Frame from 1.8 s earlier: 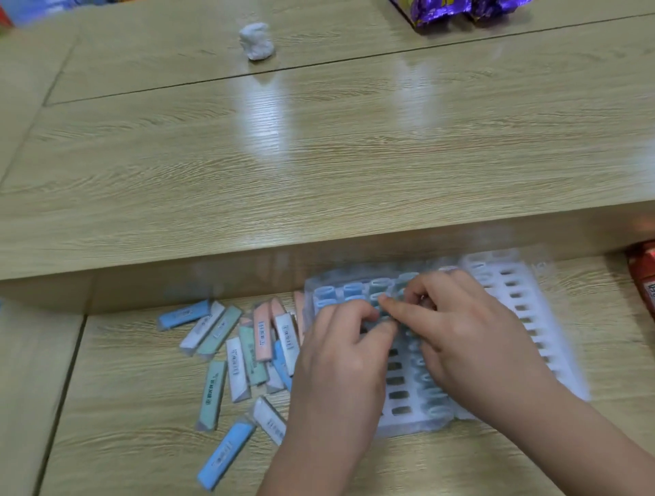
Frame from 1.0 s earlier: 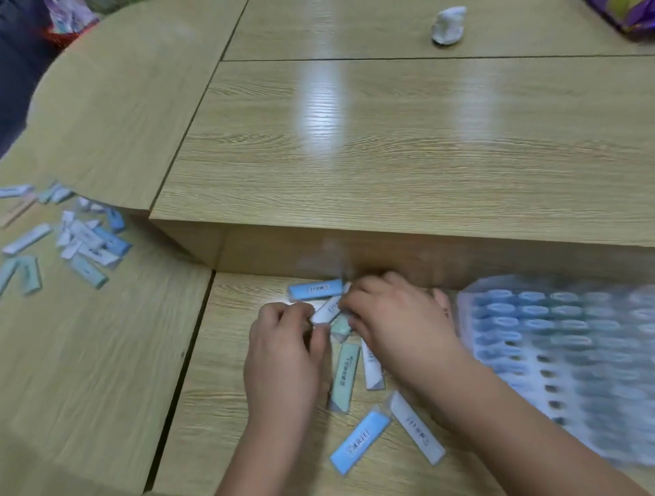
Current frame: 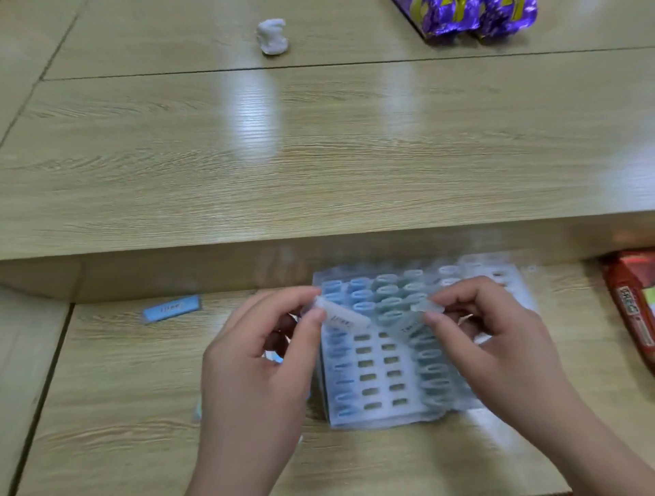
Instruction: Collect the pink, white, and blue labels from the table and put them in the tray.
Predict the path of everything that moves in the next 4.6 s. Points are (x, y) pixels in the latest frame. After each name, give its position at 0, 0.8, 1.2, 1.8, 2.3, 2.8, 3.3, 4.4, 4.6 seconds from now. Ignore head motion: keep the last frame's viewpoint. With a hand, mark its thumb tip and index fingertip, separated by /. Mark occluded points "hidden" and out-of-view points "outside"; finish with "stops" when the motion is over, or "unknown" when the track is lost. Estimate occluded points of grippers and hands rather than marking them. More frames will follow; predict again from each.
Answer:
white label: (341, 315) (413, 313) (531, 285) (530, 351) (513, 354) (496, 357) hidden hidden hidden
green label: (414, 320) hidden hidden hidden hidden hidden (397, 328) stops
green label: (210, 387) (210, 387) (210, 387) (210, 387) (210, 387) (210, 387) (210, 387) (360, 368) (403, 338)
white label: (277, 422) (277, 422) (277, 422) (277, 422) (277, 422) (277, 422) (271, 421) (428, 405) (484, 379)
left hand: (323, 312)/(327, 300) (399, 304)/(408, 281) (518, 281)/(533, 254) (486, 363)/(473, 339) (482, 381)/(468, 349) (461, 405)/(454, 379) (193, 414)/(183, 397) (351, 378)/(343, 349) (383, 337)/(383, 332)
right hand: (422, 322)/(435, 314) (476, 297)/(452, 274) (542, 290)/(552, 253) (558, 357)/(550, 343) (545, 360)/(533, 345) (533, 366)/(513, 352) (269, 453)/(253, 420) (415, 437)/(437, 392) (514, 386)/(531, 369)

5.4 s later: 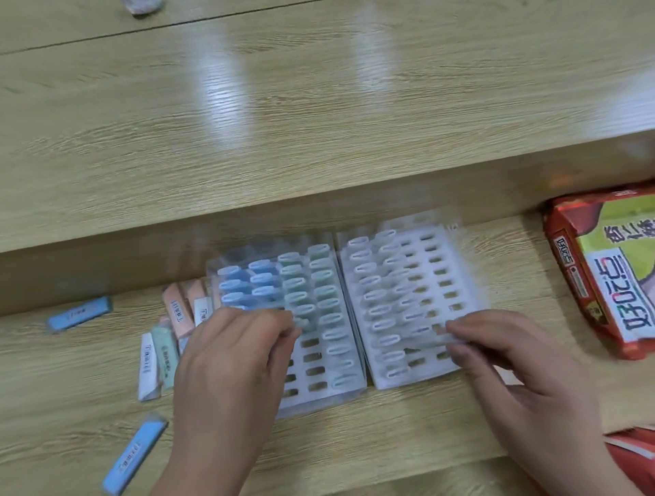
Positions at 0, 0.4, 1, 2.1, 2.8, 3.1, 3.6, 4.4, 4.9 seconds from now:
white label: (430, 340) (417, 334) hidden hidden hidden hidden hidden hidden hidden
blue label: (134, 454) (134, 454) (134, 454) (106, 362) (259, 301) (263, 296) (260, 295) (264, 306) (264, 306)
green label: (166, 355) (166, 355) (166, 355) (299, 333) (455, 294) (467, 283) (407, 295) (327, 305) (307, 321)
left hand: (292, 329)/(287, 332) (296, 331)/(294, 330) (133, 424)/(126, 396) (116, 386)/(123, 357) (260, 291)/(262, 276) (260, 297)/(263, 280) (249, 306)/(252, 298) (230, 316)/(246, 298) (145, 361)/(151, 343)
right hand: (458, 345)/(450, 328) (439, 348)/(422, 332) (183, 391)/(179, 359) (267, 372)/(259, 358) (462, 309)/(480, 246) (481, 293)/(491, 238) (404, 313)/(424, 272) (316, 328)/(290, 304) (307, 331)/(298, 314)

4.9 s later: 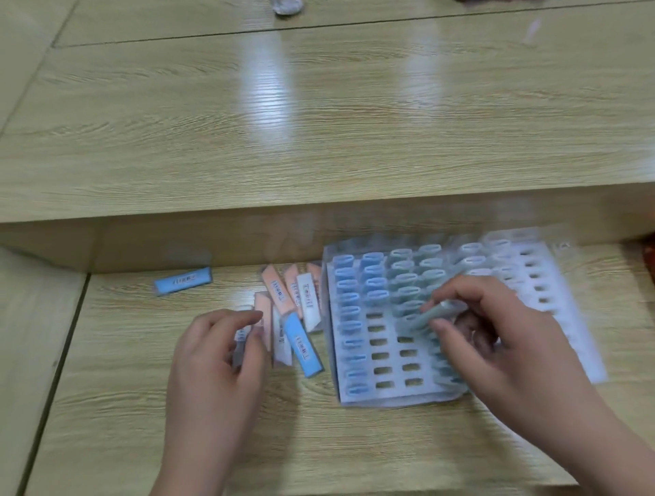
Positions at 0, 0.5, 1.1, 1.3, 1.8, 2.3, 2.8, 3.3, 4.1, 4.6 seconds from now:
green label: (430, 316) (410, 326) (404, 338) (404, 338) (404, 338) hidden hidden hidden hidden hidden
white label: (242, 343) (241, 333) (228, 339) (199, 342) (166, 352) (194, 308) (411, 308) (578, 305) (549, 351) (629, 383)
pink label: (263, 317) (263, 317) (263, 317) (263, 317) (278, 313) (304, 307) (610, 314) (615, 246) (553, 237) (548, 244)
left hand: (258, 333)/(265, 316) (255, 336)/(242, 311) (229, 348)/(228, 344) (200, 350)/(199, 354) (159, 349)/(167, 346) (184, 331)/(175, 305) (394, 304)/(387, 282) (576, 308)/(584, 274) (564, 354)/(552, 339) (637, 391)/(653, 382)
right hand: (434, 325)/(435, 306) (428, 330)/(423, 321) (404, 342)/(402, 345) (243, 348)/(245, 321) (257, 317)/(239, 284) (304, 281)/(295, 280) outside/(649, 277) (630, 245)/outside (571, 270)/(561, 235) (587, 288)/(575, 252)

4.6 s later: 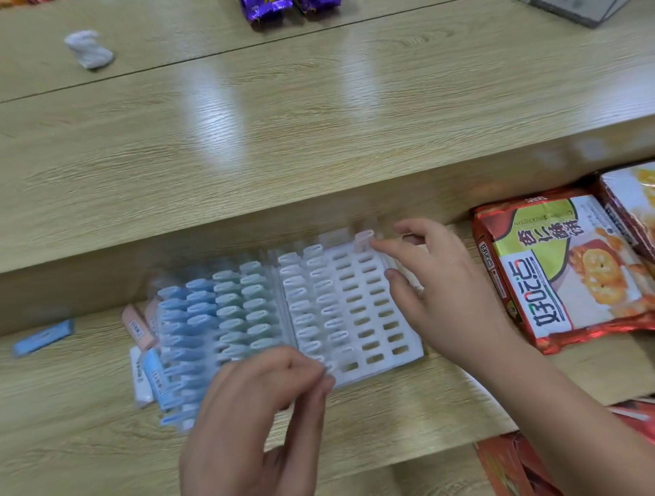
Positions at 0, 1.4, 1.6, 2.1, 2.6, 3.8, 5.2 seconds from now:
white label: (330, 370) (340, 361) (340, 361) hidden hidden hidden hidden
blue label: (43, 337) (43, 337) (43, 337) (43, 337) (61, 341) outside (197, 322)
pink label: (138, 327) (138, 327) (138, 327) (138, 327) (97, 338) (22, 376) (22, 376)
pink label: (152, 313) (152, 313) (152, 313) (152, 313) (125, 324) (33, 375) (392, 258)
left hand: (331, 376)/(333, 367) (341, 374)/(339, 356) (292, 381)/(288, 364) (14, 405)/(3, 379) (42, 366)/(38, 346) outside (184, 329)/(196, 318)
right hand: (394, 275)/(376, 244) (380, 293)/(369, 256) (367, 283)/(358, 257) (99, 398)/(105, 354) (118, 370)/(130, 332) (15, 350)/(44, 374) (419, 247)/(420, 235)

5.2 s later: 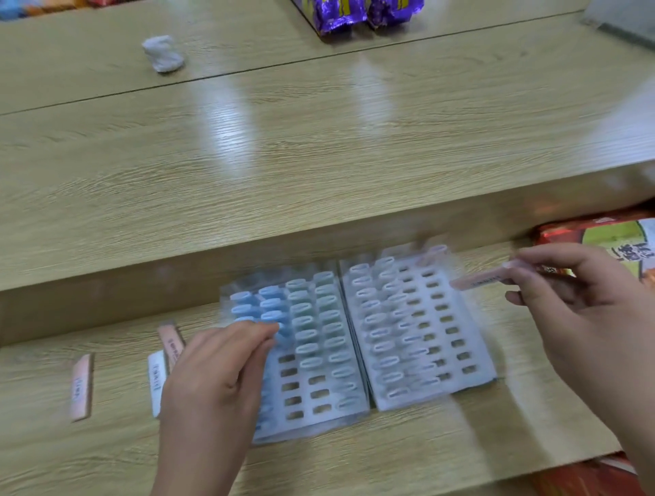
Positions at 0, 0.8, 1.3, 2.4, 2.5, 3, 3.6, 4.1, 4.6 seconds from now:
pink label: (489, 276) (440, 268) hidden hidden (439, 263) stops
pink label: (172, 345) (172, 345) (172, 345) (122, 337) (95, 315) (469, 243) (448, 268) (440, 273) hidden
white label: (158, 382) (158, 382) hidden (81, 389) (55, 384) (255, 332) (345, 315) (362, 308) (421, 250)
left hand: (266, 339)/(273, 328) (268, 350)/(270, 336) (208, 360)/(209, 340) (72, 393)/(67, 399) (52, 389)/(36, 387) (251, 338)/(254, 325) (340, 321)/(346, 304) (350, 313)/(357, 292) (398, 258)/(399, 222)
right hand: (525, 267)/(525, 254) (459, 267)/(448, 262) (383, 304)/(374, 277) (134, 337)/(135, 332) (107, 325)/(99, 291) (452, 277)/(479, 191) (463, 269)/(454, 256) (456, 271)/(448, 262) (426, 249)/(418, 219)

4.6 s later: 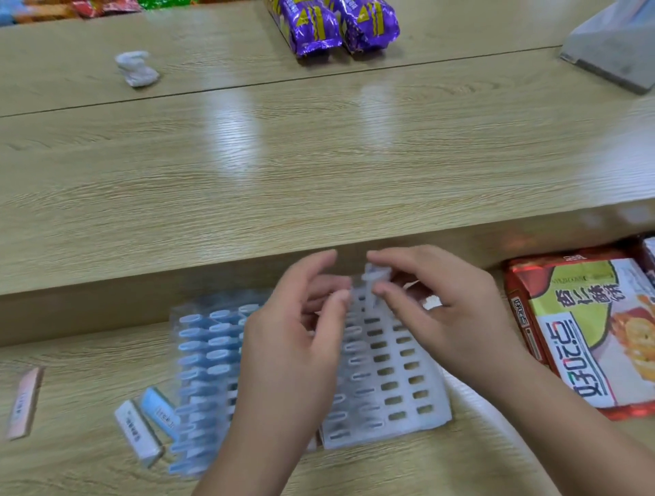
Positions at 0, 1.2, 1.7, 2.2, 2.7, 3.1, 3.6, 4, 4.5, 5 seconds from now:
white label: (138, 433) (138, 433) (82, 430) outside (163, 365) (338, 334) (372, 304) (374, 292) (375, 293) (369, 301)
blue label: (162, 413) (162, 413) (116, 403) (51, 413) (387, 339) (480, 346) (441, 319) (440, 332) (441, 342) (395, 348)
left hand: (345, 292)/(346, 256) (92, 423)/(106, 390) (73, 453)/(57, 446) outside (165, 375)/(185, 381) (339, 330)/(343, 325) (365, 300)/(377, 297) (367, 296)/(370, 284) (354, 310)/(357, 307) (317, 333)/(338, 309)
right hand: (377, 284)/(371, 253) (104, 418)/(104, 386) (134, 424)/(118, 408) (39, 418)/outside (384, 344)/(368, 343) (482, 322)/(475, 300) (451, 307)/(455, 294) (452, 326)/(457, 312) (452, 340)/(459, 326) (419, 338)/(418, 322)

